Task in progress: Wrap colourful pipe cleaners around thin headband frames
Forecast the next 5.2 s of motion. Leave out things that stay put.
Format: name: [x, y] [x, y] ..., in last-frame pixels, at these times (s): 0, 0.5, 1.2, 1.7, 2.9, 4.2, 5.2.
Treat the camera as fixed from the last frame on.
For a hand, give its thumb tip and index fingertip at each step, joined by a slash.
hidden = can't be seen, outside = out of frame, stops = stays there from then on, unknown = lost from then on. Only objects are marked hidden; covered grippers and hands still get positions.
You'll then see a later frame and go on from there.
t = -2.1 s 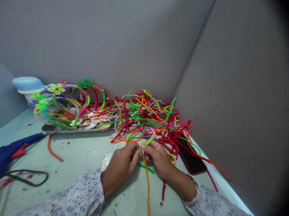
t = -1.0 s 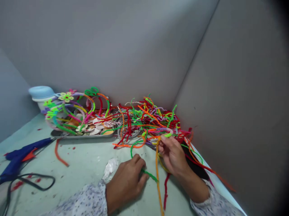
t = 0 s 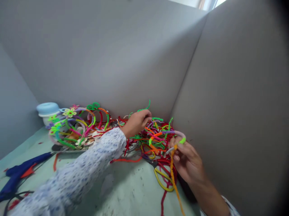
multicolour wrapped headband: [163, 133] [162, 128] [164, 127] [150, 149] [143, 154] stops
golden yellow pipe cleaner: [173, 179] [165, 177] [164, 182] [144, 195] [139, 204] [136, 205] [136, 206]
left hand: [150, 119]/[152, 118] [154, 139]/[154, 137] [142, 134]/[143, 133] [132, 167]/[131, 163] [137, 173]/[139, 174] [139, 173]/[136, 176] [139, 168]/[140, 180]
right hand: [177, 145]/[178, 147] [175, 145]/[174, 145] [176, 144]/[174, 144] [149, 161]/[149, 165] [144, 167]/[145, 175] [143, 167]/[144, 173] [143, 168]/[143, 171]

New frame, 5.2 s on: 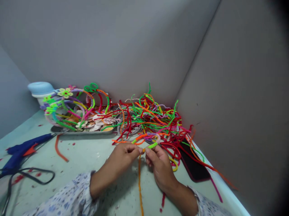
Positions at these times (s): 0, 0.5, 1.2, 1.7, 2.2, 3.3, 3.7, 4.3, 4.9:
multicolour wrapped headband: [147, 135] [147, 135] [147, 134] [146, 132] [145, 134] [141, 134] [142, 135] [141, 135] [144, 132]
golden yellow pipe cleaner: [140, 183] [139, 183] [141, 182] [138, 176] [137, 170] [128, 142] [129, 139] [127, 148] [131, 194]
left hand: [143, 148]/[143, 160] [143, 149]/[142, 160] [143, 150]/[147, 153] [143, 150]/[144, 153] [144, 150]/[144, 154] [140, 158]/[145, 160] [142, 155]/[146, 155] [139, 160]/[145, 160] [140, 152]/[143, 154]
right hand: [147, 148]/[146, 151] [147, 149]/[146, 151] [147, 149]/[144, 149] [147, 149]/[145, 150] [148, 149]/[146, 150] [147, 148]/[149, 157] [148, 147]/[149, 154] [147, 147]/[149, 156] [147, 148]/[147, 154]

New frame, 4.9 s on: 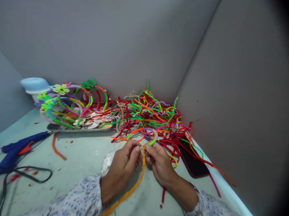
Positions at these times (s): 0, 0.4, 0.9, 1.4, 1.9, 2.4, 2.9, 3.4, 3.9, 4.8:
multicolour wrapped headband: [144, 129] [145, 129] [144, 130] [144, 129] [143, 129] [143, 129] [144, 130] [143, 131] [145, 128] [130, 174]
golden yellow pipe cleaner: [131, 191] [111, 195] [139, 188] [142, 187] [143, 187] [141, 186] [142, 186] [141, 186] [139, 185] [159, 188]
left hand: [140, 149]/[143, 151] [142, 147]/[143, 157] [142, 150]/[143, 157] [142, 151]/[144, 156] [142, 153]/[143, 157] [141, 154]/[139, 161] [141, 154]/[141, 154] [138, 155]/[138, 157] [143, 152]/[142, 150] [137, 147]/[143, 135]
right hand: [147, 145]/[147, 151] [146, 146]/[145, 150] [146, 146]/[146, 152] [147, 145]/[146, 151] [146, 146]/[146, 150] [146, 146]/[146, 152] [147, 145]/[147, 152] [146, 146]/[147, 153] [148, 144]/[147, 148] [151, 148]/[152, 157]

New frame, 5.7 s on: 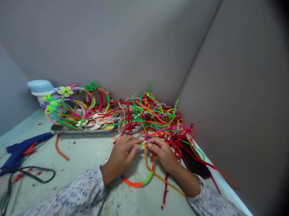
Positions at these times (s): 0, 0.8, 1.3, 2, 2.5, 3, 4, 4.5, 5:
multicolour wrapped headband: [126, 181] [126, 184] [127, 184] [126, 185] [127, 184] [127, 185] [135, 180] [138, 183] [139, 188]
golden yellow pipe cleaner: [159, 177] [157, 183] [157, 183] [157, 183] [158, 183] [157, 179] [154, 160] [152, 157] [156, 138]
left hand: [140, 147]/[145, 143] [140, 148]/[143, 148] [141, 148]/[143, 148] [140, 149]/[144, 148] [141, 149]/[144, 148] [139, 146]/[143, 143] [137, 138]/[137, 145] [136, 140]/[136, 144] [138, 143]/[137, 147]
right hand: [149, 144]/[147, 144] [147, 148]/[146, 145] [147, 149]/[147, 146] [148, 148]/[146, 142] [147, 149]/[149, 144] [149, 144]/[145, 141] [153, 137]/[146, 139] [159, 164]/[153, 160] [162, 133]/[157, 131]

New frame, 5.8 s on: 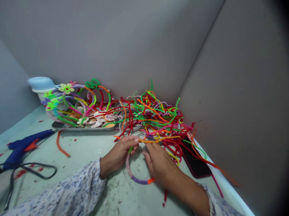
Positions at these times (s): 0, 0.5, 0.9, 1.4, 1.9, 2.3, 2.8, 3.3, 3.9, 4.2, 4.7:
multicolour wrapped headband: [145, 182] [148, 183] [143, 192] [137, 192] [136, 195] [136, 196] [137, 198] [137, 199] [138, 195] stops
golden yellow pipe cleaner: [159, 140] [178, 127] [184, 142] [184, 147] [168, 131] [167, 131] [160, 132] [156, 134] [155, 132] [155, 133] [154, 135]
left hand: [140, 140]/[139, 145] [142, 143]/[141, 147] [142, 143]/[142, 147] [141, 147]/[141, 148] [142, 150]/[142, 151] [142, 150]/[142, 151] [143, 152]/[143, 154] [145, 154]/[145, 156] [140, 147]/[140, 149] [141, 148]/[141, 150] [141, 148]/[141, 151]
right hand: [146, 153]/[141, 145] [150, 144]/[145, 139] [147, 147]/[142, 143] [148, 147]/[144, 148] [147, 150]/[147, 150] [147, 148]/[146, 148] [148, 149]/[149, 154] [149, 152]/[149, 156] [147, 148]/[147, 142] [146, 149]/[145, 145] [144, 149]/[144, 147]

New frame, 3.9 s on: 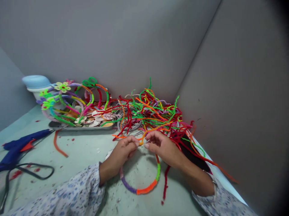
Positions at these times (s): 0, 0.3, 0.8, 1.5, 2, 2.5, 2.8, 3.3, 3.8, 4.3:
multicolour wrapped headband: [137, 192] [137, 194] [137, 193] [137, 191] [138, 190] [137, 195] [138, 195] [138, 196] [139, 191] [141, 183]
golden yellow pipe cleaner: [154, 130] [153, 130] [152, 132] [152, 134] [157, 137] [158, 141] [158, 140] [157, 140] [155, 135] [150, 134]
left hand: [139, 145]/[139, 147] [140, 146]/[140, 148] [140, 145]/[140, 148] [139, 144]/[138, 147] [139, 143]/[138, 146] [141, 143]/[139, 149] [141, 144]/[139, 149] [141, 145]/[140, 149] [139, 141]/[140, 145] [135, 138]/[135, 139]
right hand: [145, 145]/[146, 140] [145, 147]/[144, 142] [143, 147]/[143, 145] [143, 145]/[142, 144] [143, 145]/[142, 146] [142, 148]/[141, 148] [142, 149]/[143, 152] [142, 150]/[143, 154] [143, 146]/[143, 147] [148, 143]/[148, 132]

